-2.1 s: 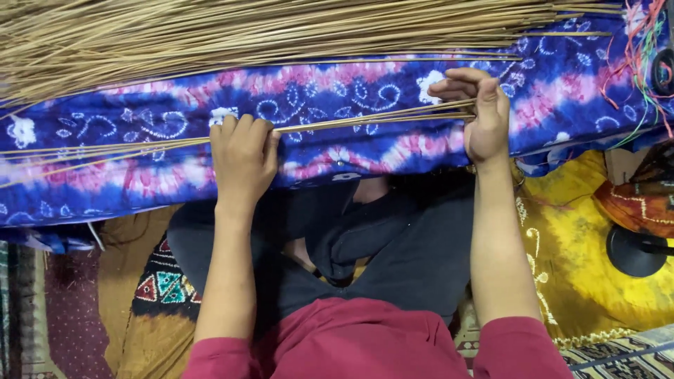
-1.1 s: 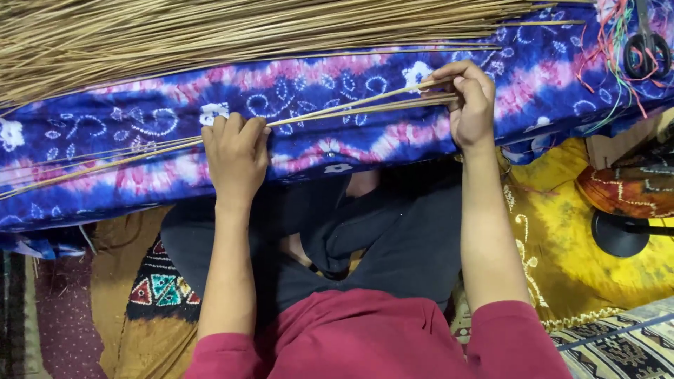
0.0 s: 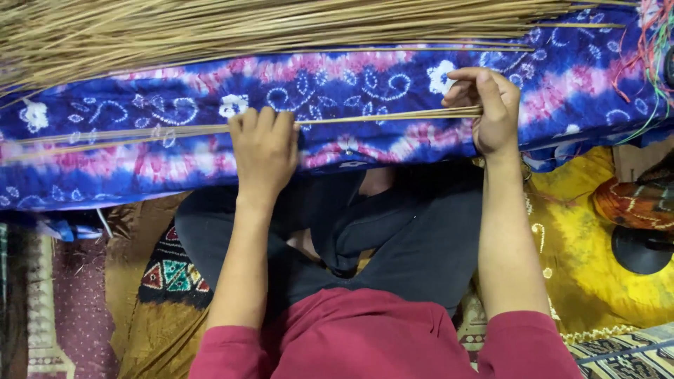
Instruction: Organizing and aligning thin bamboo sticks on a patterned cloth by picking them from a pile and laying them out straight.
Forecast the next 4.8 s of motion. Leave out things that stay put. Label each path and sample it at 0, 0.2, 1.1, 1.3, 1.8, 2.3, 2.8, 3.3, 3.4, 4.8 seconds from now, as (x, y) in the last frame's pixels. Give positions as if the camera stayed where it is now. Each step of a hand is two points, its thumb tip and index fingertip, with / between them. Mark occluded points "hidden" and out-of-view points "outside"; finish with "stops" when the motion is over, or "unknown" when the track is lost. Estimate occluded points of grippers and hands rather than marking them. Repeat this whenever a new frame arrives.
small bundle of thin bamboo sticks: (244, 126) (245, 132) (237, 126) (238, 129) (246, 129) (240, 129) (243, 130) (235, 123) (235, 124) (229, 135)
left hand: (293, 125)/(289, 119) (314, 121)/(303, 128) (312, 118)/(303, 117) (313, 117)/(304, 115) (319, 125)/(312, 121) (310, 118)/(303, 117) (314, 119)/(307, 118) (308, 114)/(300, 116) (309, 115)/(302, 119) (324, 134)/(313, 135)
right hand: (482, 73)/(454, 72) (489, 69)/(455, 68) (457, 82)/(447, 66) (461, 84)/(452, 60) (513, 69)/(481, 38) (462, 80)/(440, 75) (490, 82)/(452, 63) (426, 108)/(418, 104) (430, 107)/(420, 104) (433, 115)/(425, 112)

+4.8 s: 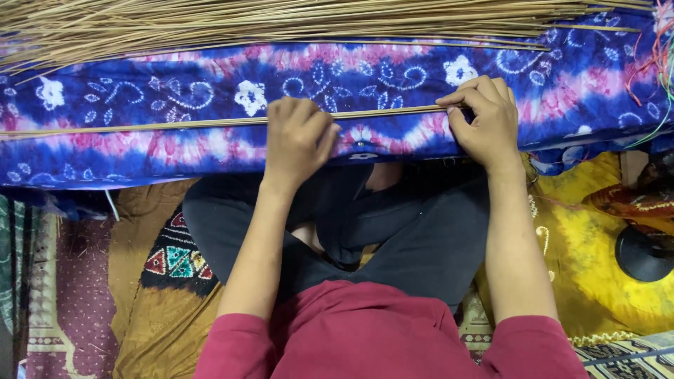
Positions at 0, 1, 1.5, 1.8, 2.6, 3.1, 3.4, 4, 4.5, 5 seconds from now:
single thin bamboo stick: hidden hidden hidden hidden hidden (331, 40) (334, 37) (338, 53) (355, 108) (268, 144)
left hand: (340, 122)/(329, 123) (393, 149)/(406, 144) (362, 147)/(363, 129) (403, 178)/(419, 153) (312, 119)/(308, 112) (306, 67)/(305, 53) (309, 63)/(305, 48) (300, 60)/(293, 55) (312, 106)/(306, 106) (278, 145)/(272, 145)
right hand: (448, 109)/(440, 105) (449, 110)/(443, 105) (449, 109)/(441, 105) (449, 110)/(442, 104) (455, 108)/(447, 106) (463, 73)/(451, 69) (457, 52)/(454, 44) (480, 51)/(483, 53) (383, 108)/(364, 104) (388, 132)/(380, 134)

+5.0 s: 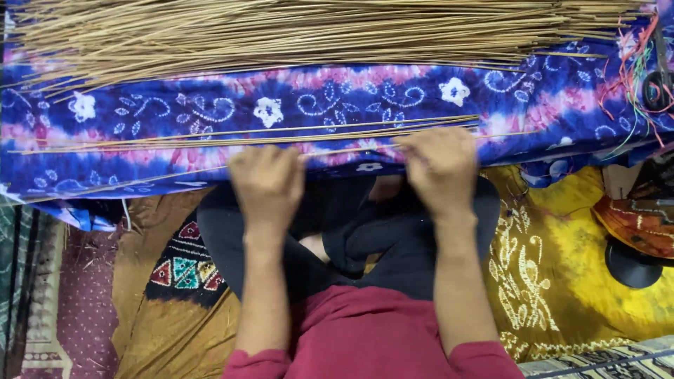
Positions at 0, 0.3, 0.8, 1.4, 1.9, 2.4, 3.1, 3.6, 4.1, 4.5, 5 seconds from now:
single thin bamboo stick: (295, 157) (352, 167) (339, 150) (350, 163) (267, 162) (302, 175) (381, 161) (320, 175) (406, 155) (390, 166) (284, 163)
left hand: (303, 158)/(299, 158) (341, 165)/(335, 165) (294, 157)/(290, 162) (336, 162)/(339, 166) (300, 154)/(298, 156) (346, 168)/(340, 170) (326, 160)/(322, 166) (346, 167)/(339, 171) (314, 166)/(309, 174) (322, 175)/(318, 181) (309, 155)/(307, 158)
right hand: (403, 146)/(397, 147) (363, 164)/(363, 165) (415, 142)/(414, 146) (387, 156)/(379, 160) (411, 147)/(413, 148) (370, 165)/(371, 166) (382, 154)/(385, 161) (379, 163)/(379, 164) (415, 145)/(409, 157) (391, 162)/(380, 169) (418, 139)/(416, 140)

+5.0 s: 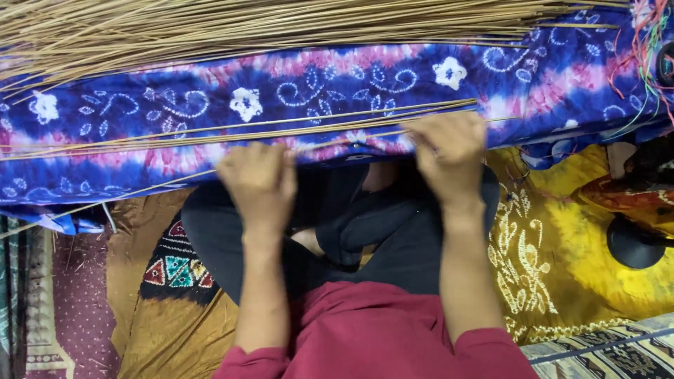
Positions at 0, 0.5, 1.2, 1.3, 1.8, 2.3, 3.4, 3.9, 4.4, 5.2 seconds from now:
small bundle of thin bamboo sticks: (238, 134) (247, 132) (240, 138) (237, 137) (234, 134) (241, 110) (240, 116) (237, 119) stops
left hand: (291, 150)/(288, 154) (280, 129)/(272, 126) (297, 135)/(277, 129) (294, 131)/(274, 132) (292, 132)/(274, 130) (304, 119)/(285, 93) (291, 114)/(273, 119) (291, 118)/(274, 122) stops
right hand: (407, 130)/(404, 132) (446, 109)/(445, 106) (444, 119)/(450, 116) (440, 126)/(447, 118) (451, 118)/(456, 114) (456, 116)/(458, 113) (485, 76)/(473, 68) (436, 106)/(437, 100) (446, 100)/(444, 97) (444, 102)/(444, 95)

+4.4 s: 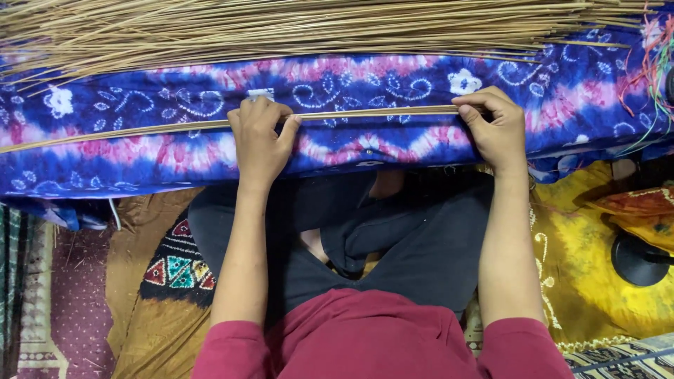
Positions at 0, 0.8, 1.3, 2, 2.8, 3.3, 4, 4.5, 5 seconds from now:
right hand: (457, 106)/(455, 103) (455, 108)/(455, 101) (460, 106)/(458, 100) (456, 107)/(455, 103) (452, 109)/(455, 101) (451, 108)/(455, 103) (433, 135)/(438, 115) (438, 126)/(444, 118) (452, 129)/(456, 114)

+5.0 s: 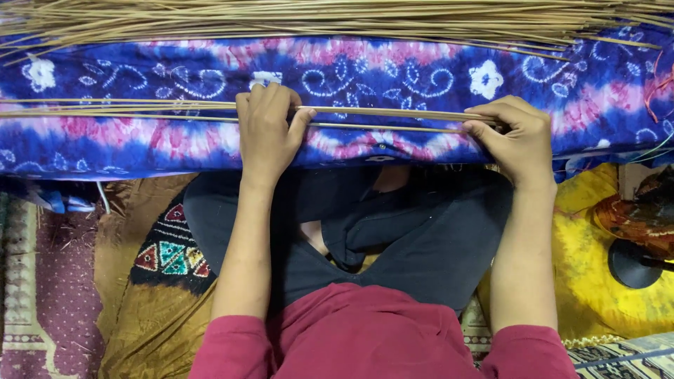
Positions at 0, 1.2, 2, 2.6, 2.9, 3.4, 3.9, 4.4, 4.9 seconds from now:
right hand: (465, 127)/(472, 112) (547, 72)/(539, 41) (476, 99)/(460, 80) (466, 98)/(457, 95) (465, 99)/(458, 96) (468, 101)/(462, 95) stops

